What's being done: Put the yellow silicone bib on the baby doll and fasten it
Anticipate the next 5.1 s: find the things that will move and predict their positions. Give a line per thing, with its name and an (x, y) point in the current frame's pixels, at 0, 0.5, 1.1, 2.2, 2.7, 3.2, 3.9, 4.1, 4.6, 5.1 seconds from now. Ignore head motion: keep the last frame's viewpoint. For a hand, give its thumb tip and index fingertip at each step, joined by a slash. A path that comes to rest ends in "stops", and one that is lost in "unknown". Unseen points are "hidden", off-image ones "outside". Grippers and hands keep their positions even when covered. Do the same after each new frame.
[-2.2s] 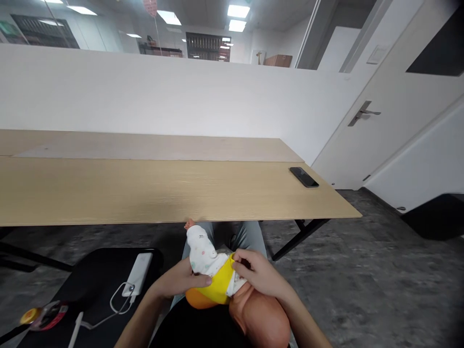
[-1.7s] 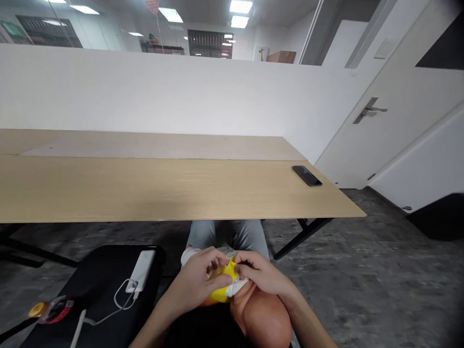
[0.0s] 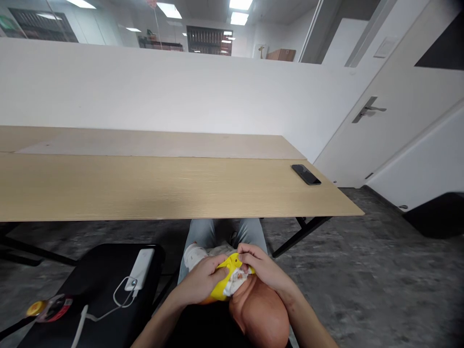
baby doll in white pajamas: (232, 279) (232, 280) (232, 276) (229, 276) (229, 275) (229, 265) (227, 264) (232, 268) (229, 273) (229, 240)
yellow silicone bib: (223, 279) (223, 280) (221, 281) (213, 320) (216, 316) (211, 308) (247, 300) (262, 305) (278, 299) (232, 284)
left hand: (230, 270)/(235, 272) (228, 271)/(235, 271) (226, 270)/(235, 266) (223, 296)/(235, 259) (231, 285)/(237, 262) unknown
right hand: (241, 259)/(241, 262) (241, 257)/(241, 261) (247, 248)/(249, 252) (251, 235)/(255, 244) (239, 245)/(241, 272) (252, 238)/(252, 257) (258, 237)/(256, 225) (259, 228)/(253, 229) (259, 237)/(256, 222) (259, 210)/(254, 206)

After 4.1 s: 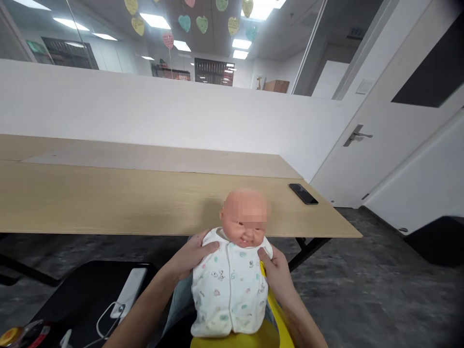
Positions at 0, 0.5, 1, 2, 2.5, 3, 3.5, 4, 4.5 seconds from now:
baby doll in white pajamas: (231, 290) (227, 296) (228, 261) (229, 212) (228, 201) (227, 205) (227, 206) (227, 204) (227, 202)
yellow silicone bib: (261, 335) (277, 327) (230, 309) (259, 223) (258, 223) (257, 223) (259, 226) (265, 227) (276, 242)
left hand: (223, 243)/(227, 234) (197, 286)/(212, 258) (204, 232)/(208, 232) unknown
right hand: (258, 247)/(252, 249) (258, 257)/(255, 240) (258, 228)/(253, 224) (246, 179)/(243, 181) unknown

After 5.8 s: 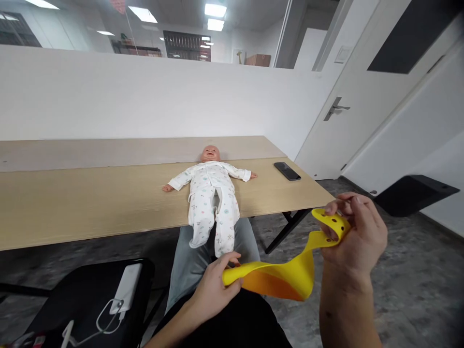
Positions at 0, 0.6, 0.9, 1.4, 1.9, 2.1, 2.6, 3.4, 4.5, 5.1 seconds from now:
yellow silicone bib: (283, 276) (229, 284) (211, 293) (223, 279) (220, 280) (216, 282) (208, 290) (216, 274) (217, 271) (212, 273)
left hand: (235, 281)/(241, 258) (203, 281)/(211, 275) (200, 294)/(206, 292) (227, 346)/(237, 331) (200, 323)/(216, 302) (193, 316)/(208, 286) (201, 318)/(209, 281) (199, 285)/(195, 259) (223, 262)/(220, 265) (200, 246)/(204, 240)
right hand: (350, 199)/(342, 203) (289, 207)/(284, 209) (236, 239)/(236, 230) (225, 226)/(221, 228) (232, 223)/(232, 227) (233, 224)/(234, 226) (234, 224)/(237, 224) (275, 231)/(272, 242) (226, 242)/(226, 223) (230, 246)/(223, 256)

